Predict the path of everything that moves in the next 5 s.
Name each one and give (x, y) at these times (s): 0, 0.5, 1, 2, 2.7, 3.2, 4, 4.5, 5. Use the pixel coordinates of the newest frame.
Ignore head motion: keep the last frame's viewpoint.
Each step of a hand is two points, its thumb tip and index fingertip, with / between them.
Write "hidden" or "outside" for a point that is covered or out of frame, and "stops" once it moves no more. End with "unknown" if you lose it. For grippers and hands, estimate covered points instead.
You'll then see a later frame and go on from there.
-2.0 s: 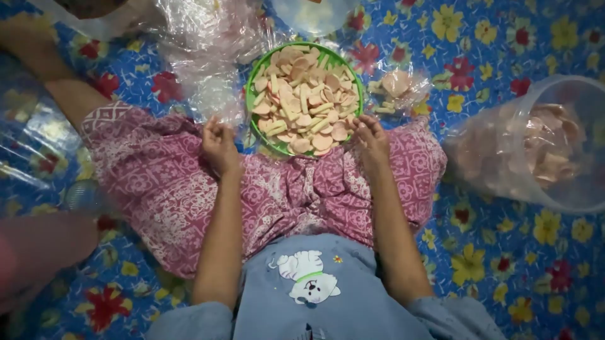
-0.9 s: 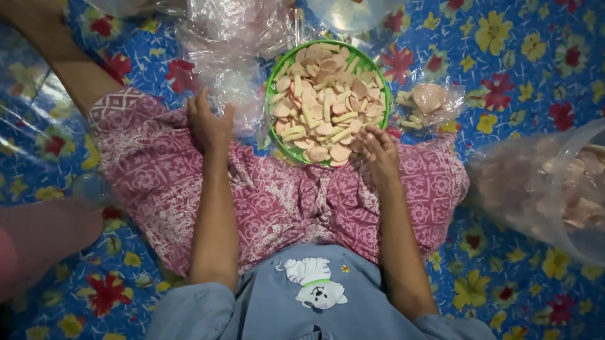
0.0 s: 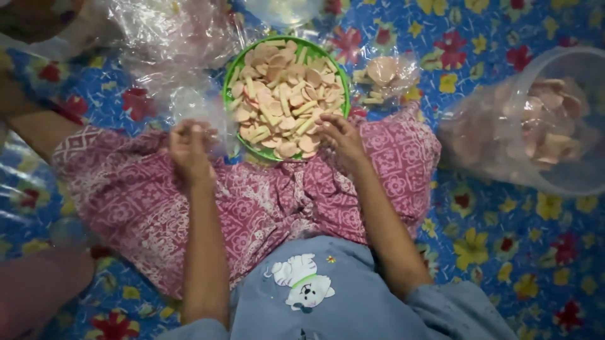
small clear plastic bag: (210, 134) (284, 150) (282, 154) (292, 148) (295, 146) (281, 144) (299, 149) (295, 156) (285, 155)
left hand: (193, 128)/(185, 122) (268, 147)/(263, 141) (268, 151)/(263, 145) (285, 159)/(276, 145) (309, 165)/(297, 144) (266, 149)/(264, 144) (314, 168)/(294, 135) (301, 170)/(297, 153) (278, 155)/(270, 139)
right hand: (324, 125)/(324, 116) (300, 149)/(299, 146) (295, 167)/(294, 155) (306, 145)/(305, 143) (300, 152)/(300, 149) (296, 150)/(297, 146) (301, 151)/(300, 145) (301, 161)/(298, 156) (298, 158)/(296, 152)

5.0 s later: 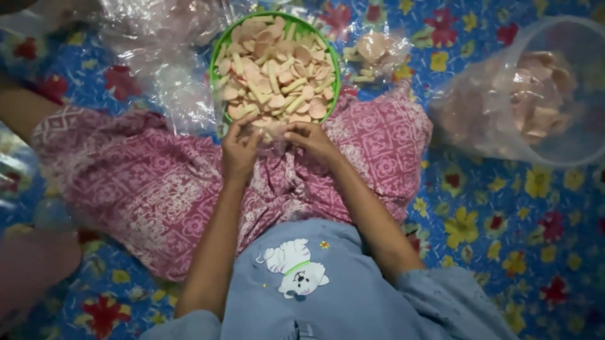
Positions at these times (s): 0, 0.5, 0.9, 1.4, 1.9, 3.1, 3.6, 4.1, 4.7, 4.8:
round pink crackers: hidden hidden hidden hidden hidden hidden hidden (304, 112) (287, 122) (286, 124)
left hand: (263, 134)/(254, 116) (271, 134)/(270, 130) (276, 137)/(275, 134) (274, 135)/(271, 136) (276, 135)/(266, 122) (274, 147)/(266, 129) (270, 142)/(261, 125) (268, 139)/(259, 121) stops
right hand: (285, 137)/(282, 131) (282, 134)/(281, 130) (281, 138)/(282, 134) (286, 132)/(284, 130) (292, 146)/(282, 146) (309, 128)/(303, 119) (315, 108)/(315, 95) (312, 108)/(315, 101) (294, 121)/(298, 116) (293, 122)/(296, 117)

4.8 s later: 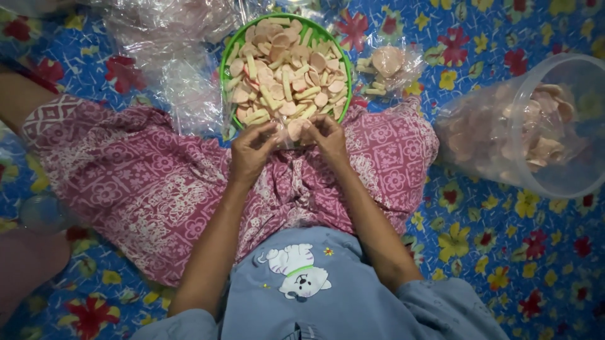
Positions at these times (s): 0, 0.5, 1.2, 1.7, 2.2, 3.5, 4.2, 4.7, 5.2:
left hand: (280, 141)/(276, 125) (274, 140)/(267, 125) (267, 138)/(260, 123) (267, 135)/(261, 121) (267, 134)/(261, 120) (275, 141)/(270, 128) (279, 146)/(276, 132) (271, 138)/(268, 124) (261, 132)/(261, 116)
right hand: (304, 127)/(307, 123) (311, 121)/(314, 114) (292, 122)/(292, 109) (286, 118)/(287, 106) (300, 122)/(302, 112) (298, 133)/(299, 123) (285, 144)/(289, 124) (288, 113)/(282, 102) (278, 89)/(281, 84)

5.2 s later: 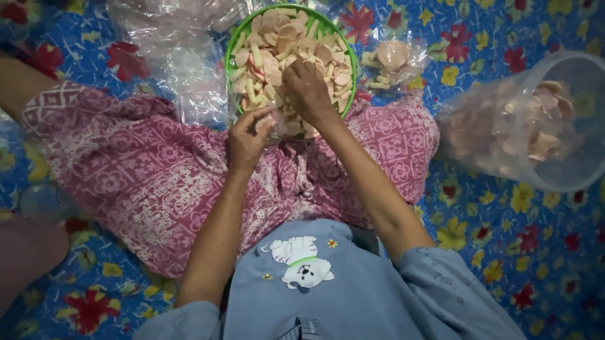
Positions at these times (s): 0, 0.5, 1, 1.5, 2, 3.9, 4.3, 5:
small clear plastic bag: (284, 126) (288, 128) (284, 130) (285, 126) (285, 123) (270, 132) (271, 131) (272, 125)
left hand: (266, 125)/(267, 109) (269, 125)/(267, 113) (269, 129)/(262, 112) (275, 128)/(266, 113) (277, 125)/(268, 108) (273, 124)/(263, 107) (273, 123)/(263, 104) (280, 125)/(267, 103)
right hand: (285, 83)/(287, 78) (292, 95)/(301, 92) (294, 103)/(302, 99) (295, 115)/(300, 109) (297, 116)/(302, 110) (379, 45)/(379, 54) (372, 43)/(366, 43) (279, 130)/(279, 119)

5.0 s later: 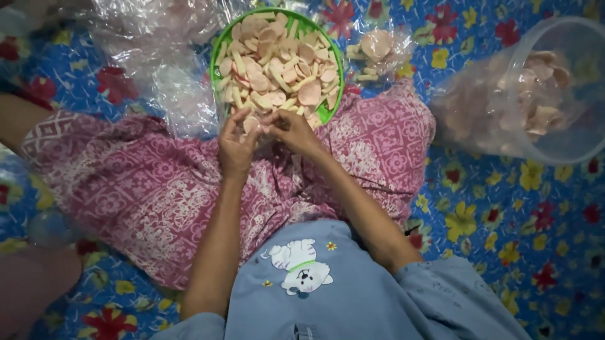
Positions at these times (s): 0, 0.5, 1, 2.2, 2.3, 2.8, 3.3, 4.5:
small clear plastic bag: (256, 129) (260, 136) (263, 136) (260, 144) (260, 142) (357, 53) (368, 46) (368, 46)
left hand: (262, 129)/(246, 109) (265, 129)/(259, 123) (265, 132)/(263, 131) (253, 125)/(261, 137) (247, 122)/(259, 134) (231, 115)/(239, 112) (238, 116)/(242, 115) (206, 126)/(188, 117)
right hand: (264, 133)/(263, 122) (270, 134)/(269, 128) (271, 135)/(270, 131) (272, 143)/(273, 140) (271, 142)/(273, 139) (359, 71)/(360, 65) (364, 74)/(371, 64) (328, 98)/(329, 87)

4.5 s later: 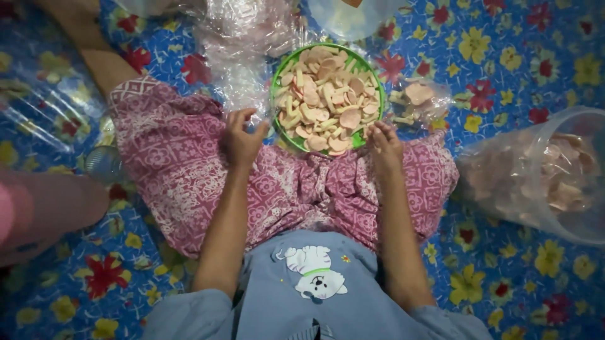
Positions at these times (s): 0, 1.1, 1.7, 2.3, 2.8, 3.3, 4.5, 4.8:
small clear plastic bag: hidden (278, 125) (309, 140) (319, 144) (319, 140) (318, 142) (323, 142) (323, 146)
left hand: (265, 126)/(253, 113) (289, 149)/(283, 115) (300, 141)/(295, 136) (326, 155)/(320, 142) (313, 133)/(306, 130) (307, 136)/(301, 129) (321, 146)/(322, 140) (322, 146)/(321, 142)
right hand: (377, 131)/(380, 122) (337, 137)/(337, 129) (328, 143)/(330, 129) (323, 148)/(326, 143) (323, 151)/(326, 144) (328, 144)/(330, 138) (323, 144)/(324, 140) (321, 147)/(324, 144)

